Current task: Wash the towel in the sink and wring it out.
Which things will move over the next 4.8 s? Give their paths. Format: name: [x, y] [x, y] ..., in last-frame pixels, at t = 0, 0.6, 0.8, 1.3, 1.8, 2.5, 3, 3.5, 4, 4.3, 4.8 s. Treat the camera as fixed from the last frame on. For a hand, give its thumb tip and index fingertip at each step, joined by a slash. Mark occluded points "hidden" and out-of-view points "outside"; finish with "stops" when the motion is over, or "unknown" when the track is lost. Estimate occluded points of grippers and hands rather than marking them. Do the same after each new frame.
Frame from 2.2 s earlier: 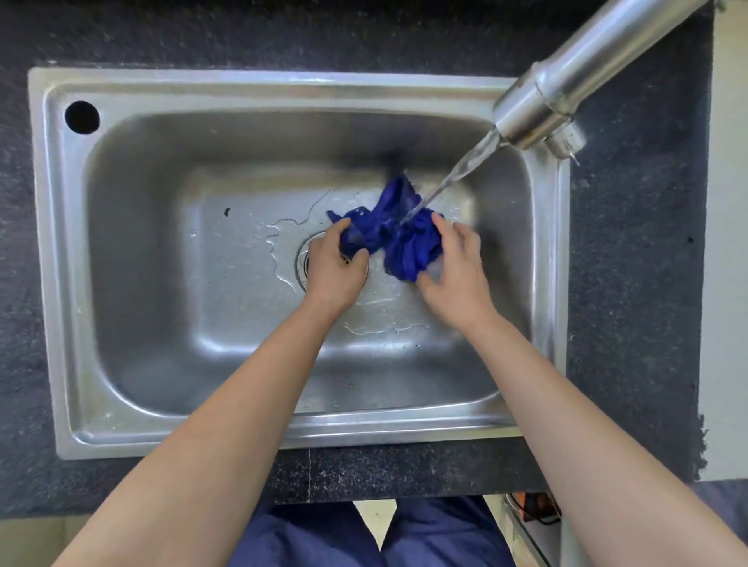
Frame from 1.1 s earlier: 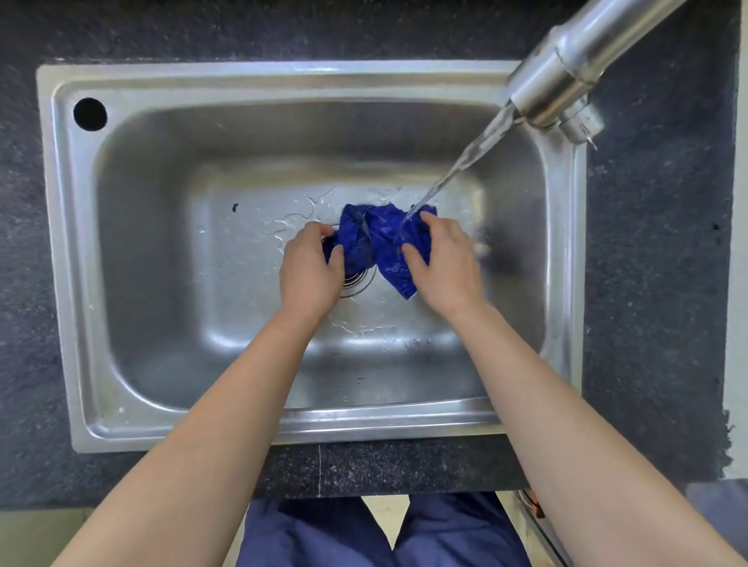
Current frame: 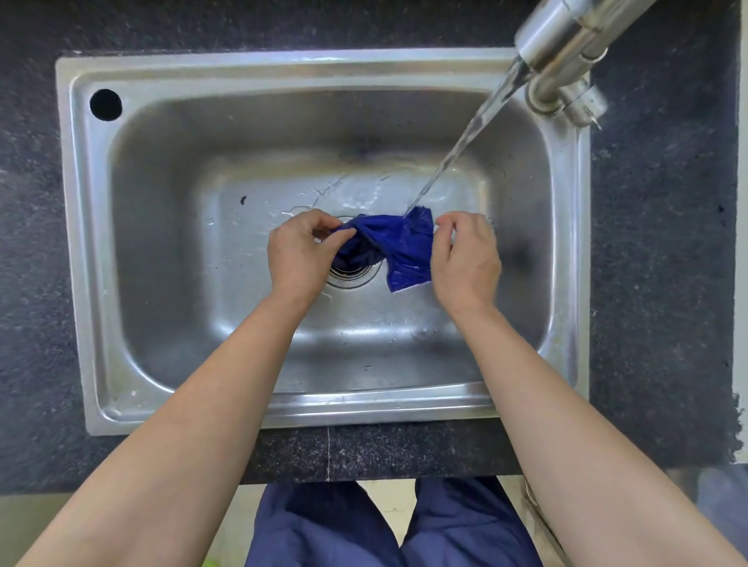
blue towel: [392, 243] [395, 234] [407, 232] [404, 159] [383, 244] [376, 251] [380, 260] [384, 218] [389, 227] [391, 220] [397, 232]
left hand: [351, 230]/[343, 232] [354, 255]/[355, 250] [365, 232]/[360, 230] [301, 131]/[295, 122] [330, 307]/[317, 316] [261, 282]/[250, 289] [341, 216]/[333, 222] [338, 230]/[320, 180] [359, 228]/[362, 232] [363, 246]/[359, 203] [370, 240]/[366, 242]
right hand: [449, 225]/[440, 228] [443, 224]/[433, 208] [463, 216]/[453, 195] [523, 133]/[522, 114] [446, 299]/[434, 295] [436, 258]/[447, 257] [451, 237]/[453, 236] [428, 230]/[439, 190] [427, 221]/[421, 236] [442, 246]/[449, 196] [421, 241]/[420, 230]

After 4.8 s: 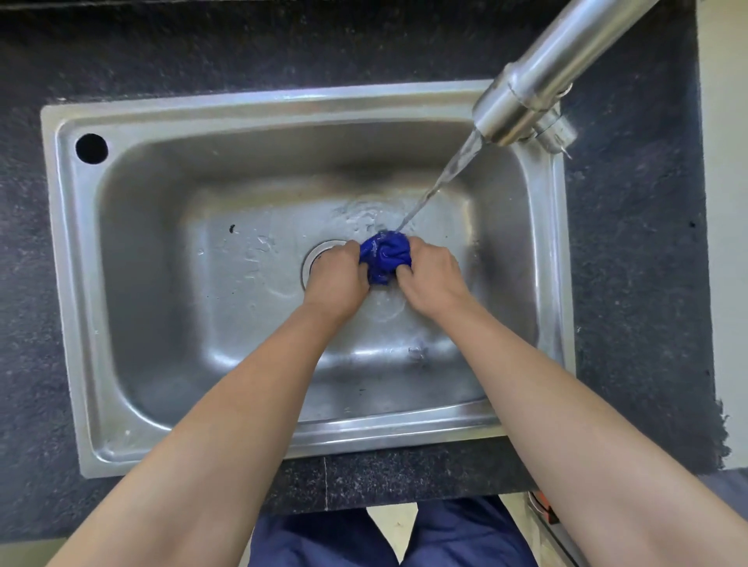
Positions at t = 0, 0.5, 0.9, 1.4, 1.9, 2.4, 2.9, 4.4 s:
blue towel: [385, 254] [372, 262] [378, 268] [381, 249] [380, 241] [389, 248] [366, 238] [390, 243]
left hand: [359, 263]/[355, 264] [349, 281]/[349, 247] [356, 272]/[365, 254] [365, 279]/[365, 241] [360, 267]/[330, 219] [351, 229]/[341, 263] [313, 262]/[317, 239] [379, 233]/[363, 237]
right hand: [409, 262]/[408, 251] [401, 288]/[392, 234] [397, 235]/[406, 237] [412, 272]/[397, 233] [399, 265]/[413, 210] [420, 231]/[431, 254] [347, 263]/[369, 237] [411, 245]/[415, 232]

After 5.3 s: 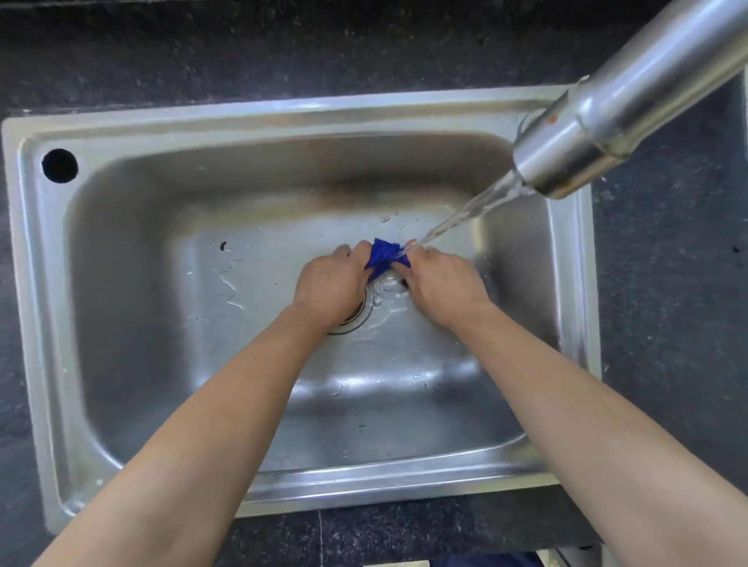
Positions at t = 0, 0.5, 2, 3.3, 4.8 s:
blue towel: [387, 256] [378, 253] [399, 262] [393, 258] [385, 283]
left hand: [365, 264]/[356, 258] [363, 278]/[352, 245] [372, 258]/[354, 253] [368, 254]/[359, 260] [360, 318]/[360, 258]
right hand: [397, 262]/[414, 259] [401, 289]/[407, 234] [424, 270]/[454, 226] [411, 257]/[427, 266] [414, 267]/[411, 289]

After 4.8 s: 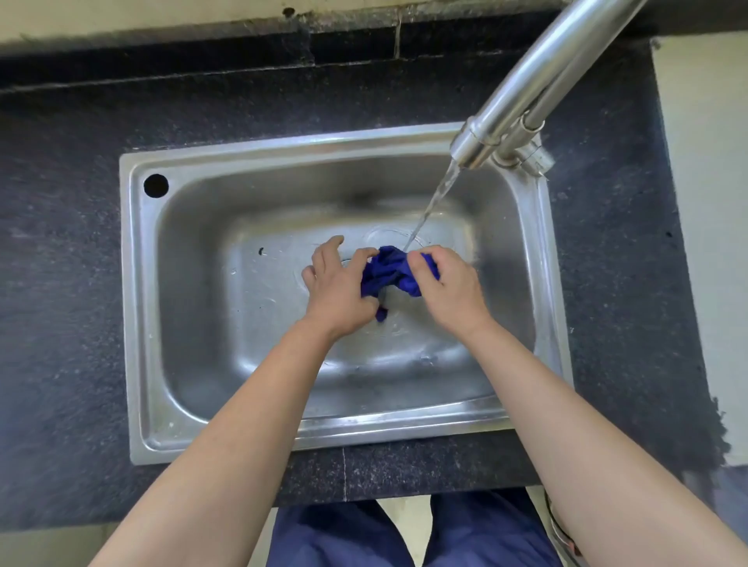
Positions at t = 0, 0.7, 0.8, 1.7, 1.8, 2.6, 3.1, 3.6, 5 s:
blue towel: [393, 271] [390, 285] [391, 279] [362, 252] [361, 247] [321, 310] [339, 298] [347, 278] [316, 291]
left hand: [373, 302]/[373, 255] [379, 297]/[372, 291] [379, 291]/[370, 287] [281, 271]/[287, 259] [253, 261]/[251, 252] [238, 314]/[254, 277] [193, 317]/[206, 304] [262, 335]/[264, 332] [301, 332]/[299, 301]
right hand: [415, 256]/[413, 274] [525, 163]/[555, 140] [538, 152]/[542, 140] [433, 268]/[418, 270] [452, 276]/[443, 262] [388, 347]/[391, 329] [473, 318]/[495, 325] [462, 263]/[489, 272] [349, 301]/[358, 288]

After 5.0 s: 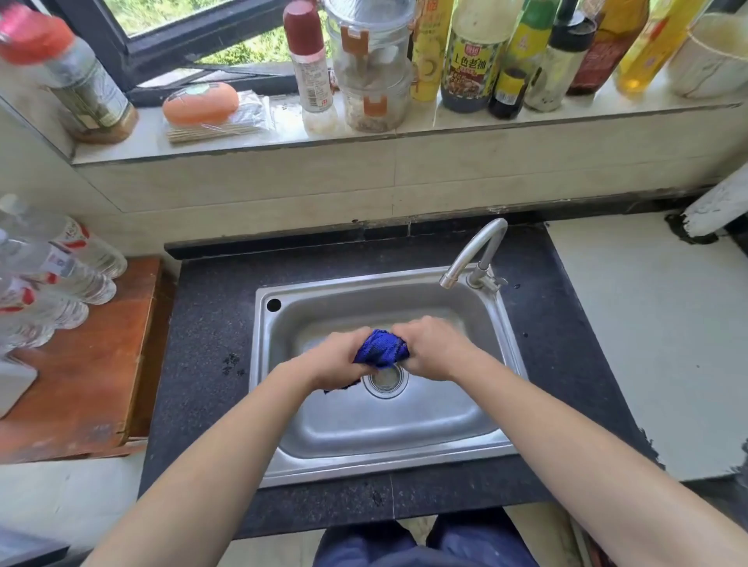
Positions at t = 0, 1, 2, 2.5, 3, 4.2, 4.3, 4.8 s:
blue towel: [381, 348] [380, 334] [395, 352] [378, 338] [375, 353] [374, 331] [374, 333] [381, 331]
left hand: [375, 367]/[374, 352] [378, 346]/[370, 334] [375, 311]/[368, 339] [363, 326]/[370, 338] [381, 361]/[371, 341] [346, 326]/[347, 319] [346, 329]/[347, 322] [364, 332]/[367, 340]
right hand: [396, 355]/[401, 348] [403, 334]/[406, 311] [389, 341]/[401, 333] [403, 303]/[400, 309] [401, 350]/[392, 301] [376, 345]/[385, 351] [374, 347]/[385, 354] [399, 345]/[392, 316]

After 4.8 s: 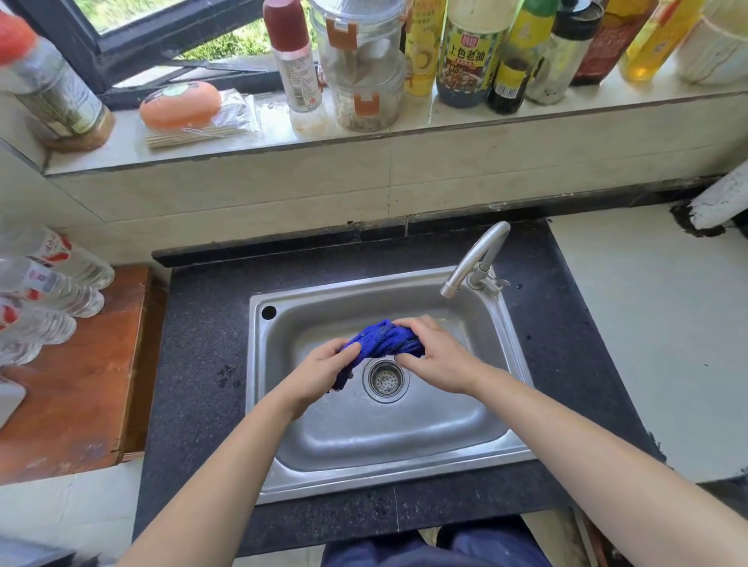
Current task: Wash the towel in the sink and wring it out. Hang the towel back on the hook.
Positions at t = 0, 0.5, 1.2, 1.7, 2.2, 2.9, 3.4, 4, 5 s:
blue towel: [380, 343] [372, 361] [370, 359] [365, 357] [363, 362] [356, 367] [348, 340] [304, 414] hidden
left hand: [363, 345]/[366, 352] [376, 364]/[377, 375] [350, 360]/[344, 357] [359, 366]/[343, 364] [342, 362]/[340, 341] [339, 376]/[336, 352] [319, 330]/[326, 341] [218, 444]/[229, 412] unknown
right hand: [399, 356]/[391, 325] [407, 349]/[387, 315] [386, 373]/[387, 378] [398, 356]/[381, 321] [367, 343]/[392, 375] [379, 387]/[377, 346] [387, 334]/[381, 330] [333, 371]/[342, 371] unknown

